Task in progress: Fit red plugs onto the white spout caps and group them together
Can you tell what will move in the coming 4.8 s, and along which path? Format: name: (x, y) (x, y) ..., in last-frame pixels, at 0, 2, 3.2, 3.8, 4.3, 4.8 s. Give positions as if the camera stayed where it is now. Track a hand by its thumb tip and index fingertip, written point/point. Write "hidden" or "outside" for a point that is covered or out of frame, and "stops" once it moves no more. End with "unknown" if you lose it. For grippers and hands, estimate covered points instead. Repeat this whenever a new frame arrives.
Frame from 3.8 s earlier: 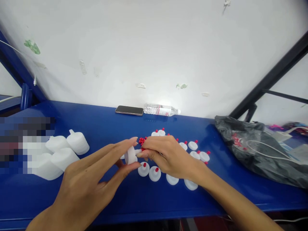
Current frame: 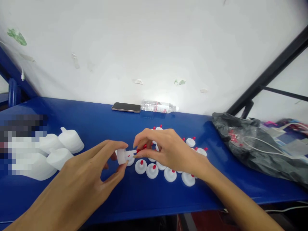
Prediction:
white spout cap: (122, 156) (126, 151) (110, 147) stops
white spout cap: hidden hidden hidden hidden (114, 172) (114, 160)
small red plug: (138, 151) (138, 148) (110, 142) stops
left hand: (120, 158)/(126, 149) (127, 155)/(134, 141) unknown
right hand: (134, 156)/(135, 150) (138, 146)/(138, 156) (152, 142)/(152, 145) (153, 143)/(152, 146) (150, 137)/(149, 139) (138, 141)/(140, 141)

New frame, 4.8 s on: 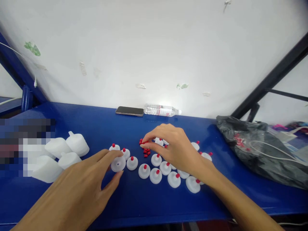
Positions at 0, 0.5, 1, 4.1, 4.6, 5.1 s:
white spout cap: (118, 164) (127, 159) (129, 156) hidden hidden hidden
white spout cap: hidden hidden hidden (113, 174) (117, 170) (124, 159)
small red plug: (141, 143) (136, 155) (140, 152) hidden hidden hidden
left hand: (117, 161)/(123, 156) (130, 160)/(133, 147) (132, 164)/(134, 146) (107, 163)/(115, 166) (112, 171)/(115, 170) (123, 160)/(130, 154)
right hand: (142, 146)/(143, 145) (134, 160)/(136, 160) (138, 151)/(136, 157) (154, 145)/(155, 144) (154, 143)/(155, 144) (144, 145)/(142, 144)

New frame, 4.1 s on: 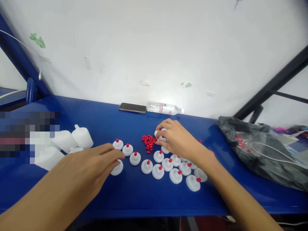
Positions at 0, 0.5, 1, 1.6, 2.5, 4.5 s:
white spout cap: (117, 167) (120, 165) (129, 153) (132, 159) (138, 154) hidden
small red plug: hidden hidden (147, 140) (144, 152) hidden hidden
left hand: (111, 157)/(118, 160) (116, 165)/(118, 164) (128, 155)/(134, 149) (131, 159)/(136, 153) (125, 154)/(145, 141) unknown
right hand: (156, 141)/(158, 141) (157, 139)/(157, 141) (148, 141)/(147, 140) (137, 158)/(139, 156) (142, 150)/(152, 163) (167, 120)/(171, 125)

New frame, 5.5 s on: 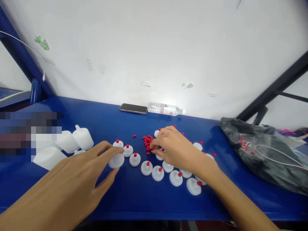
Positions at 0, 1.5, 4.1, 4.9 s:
white spout cap: (116, 160) (132, 156) hidden hidden
white spout cap: hidden (78, 156) hidden (118, 159)
left hand: (111, 165)/(120, 150) (137, 158)/(140, 145) unknown
right hand: (153, 150)/(153, 151) (137, 150)/(140, 147) (178, 117)/(181, 120) (150, 148)/(148, 152)

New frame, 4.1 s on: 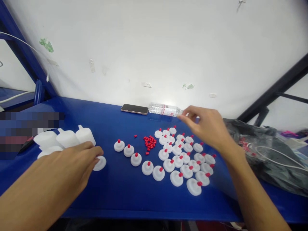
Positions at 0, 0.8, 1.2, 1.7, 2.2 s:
white spout cap: hidden (119, 159) (127, 153) (128, 155) (132, 153)
small red plug: hidden hidden (145, 144) (142, 150) (143, 150)
right hand: (178, 118)/(181, 121) (150, 148)/(149, 152) (144, 146)/(139, 143) (141, 153)/(136, 148) (141, 151)/(140, 155)

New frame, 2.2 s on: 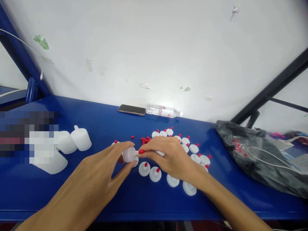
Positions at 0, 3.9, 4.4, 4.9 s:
right hand: (139, 153)/(138, 156) (149, 149)/(147, 152) (151, 148)/(151, 154) (149, 143)/(145, 146)

